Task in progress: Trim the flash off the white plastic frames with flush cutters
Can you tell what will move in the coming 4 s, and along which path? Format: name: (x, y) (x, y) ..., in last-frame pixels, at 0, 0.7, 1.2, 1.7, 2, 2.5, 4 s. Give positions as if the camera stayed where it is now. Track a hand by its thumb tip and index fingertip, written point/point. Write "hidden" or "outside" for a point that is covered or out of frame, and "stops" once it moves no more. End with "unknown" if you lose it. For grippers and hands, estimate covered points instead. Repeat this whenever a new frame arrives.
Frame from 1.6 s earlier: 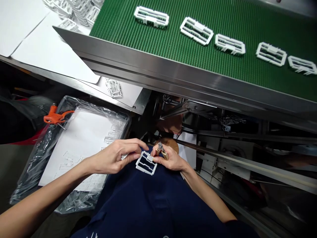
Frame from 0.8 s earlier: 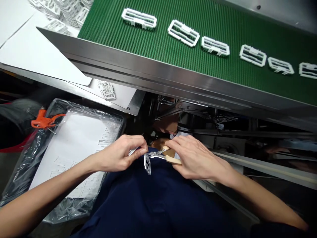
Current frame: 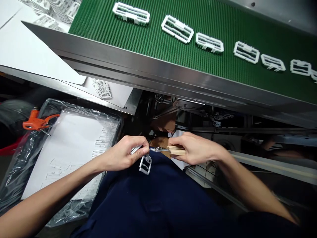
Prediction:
flush cutters with tan handles: (168, 150) (166, 141) (166, 143) (167, 146) (170, 134) (162, 136) (136, 131)
white plastic frame: (145, 165) (149, 148) (142, 154) (141, 158) (144, 148) (152, 139) (128, 138)
small stack of white plastic frames: (136, 150) (136, 154) (131, 159) (130, 162) (134, 154) (142, 148) (111, 153)
left hand: (151, 150)/(146, 155) (144, 135)/(154, 133) (141, 139)/(153, 139) (142, 144)/(154, 143) (146, 134)/(151, 132) (155, 130)/(151, 129) (111, 132)/(116, 133)
right hand: (171, 155)/(173, 155) (154, 148)/(157, 146) (169, 149)/(166, 141) (170, 149)/(169, 148) (159, 142)/(164, 143) (151, 146)/(156, 140) (131, 130)/(128, 138)

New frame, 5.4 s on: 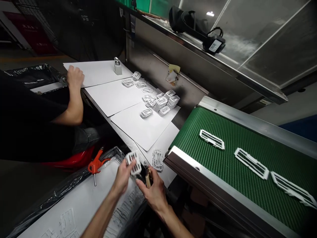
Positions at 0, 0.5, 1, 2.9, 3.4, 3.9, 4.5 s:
flush cutters with tan handles: (148, 177) (159, 167) (169, 159) hidden hidden hidden hidden
white plastic frame: (133, 163) (138, 109) (135, 115) hidden hidden hidden hidden
small stack of white plastic frames: (133, 164) (138, 109) (136, 115) hidden hidden hidden hidden
white plastic frame: (212, 139) (212, 139) hidden hidden hidden outside outside
left hand: (138, 158)/(136, 156) (139, 106)/(141, 107) (111, 199)/(113, 200) unknown

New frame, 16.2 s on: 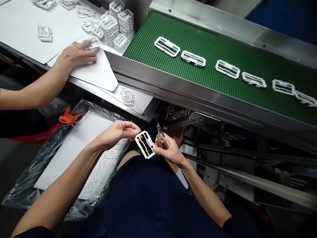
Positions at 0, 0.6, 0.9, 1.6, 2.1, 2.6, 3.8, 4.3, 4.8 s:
flush cutters with tan handles: (160, 137) (159, 143) (158, 144) (154, 150) (163, 156) (164, 160) (175, 149) (175, 155) (175, 154)
white plastic frame: (146, 144) (146, 151) (145, 152) (141, 159) (146, 169) (148, 171) (152, 167) (156, 167) (156, 167)
left hand: (140, 132)/(141, 132) (145, 137)/(140, 140) (142, 140)/(139, 142) (141, 145)/(137, 147) (146, 155)/(142, 159) (148, 156)/(144, 161) (151, 152)/(158, 150) (160, 160)/(166, 156) (159, 159)/(165, 156)
right hand: (153, 150)/(157, 143) (153, 157)/(156, 150) (152, 157)/(156, 151) (149, 165)/(152, 158) (160, 165)/(157, 155) (170, 165)/(164, 155) (176, 153)/(178, 151) (180, 158)/(176, 151) (181, 156)/(181, 157)

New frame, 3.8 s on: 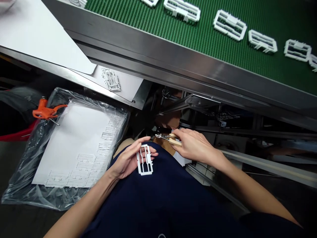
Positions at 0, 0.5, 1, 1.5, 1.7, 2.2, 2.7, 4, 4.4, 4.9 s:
flush cutters with tan handles: (169, 138) (169, 145) (170, 144) (171, 131) (170, 132) (166, 129) (298, 4) (170, 111) (168, 123) (171, 125)
white plastic frame: (145, 160) (149, 160) (149, 160) (146, 149) (147, 147) (153, 136) (146, 135) (132, 133) (137, 135) (133, 136)
white plastic frame: (182, 9) (182, 9) (182, 9) (182, 9) (182, 9) (182, 9) (182, 9) (155, 116) (158, 126) (155, 126)
left hand: (142, 145)/(151, 141) (153, 152)/(159, 146) (152, 151)/(159, 146) (140, 134)/(155, 135) (142, 131)/(155, 131) (144, 120)/(157, 121) (136, 120)/(151, 118) (129, 116)/(136, 115) (142, 120)/(147, 120) (142, 124)/(143, 123)
right hand: (171, 143)/(173, 139) (175, 148)/(171, 140) (176, 145)/(176, 146) (167, 135)/(170, 139) (162, 142)/(165, 140) (157, 142)/(160, 136) (227, 58)/(229, 58) (155, 130)/(162, 108) (155, 135)/(164, 120) (159, 134)/(163, 122)

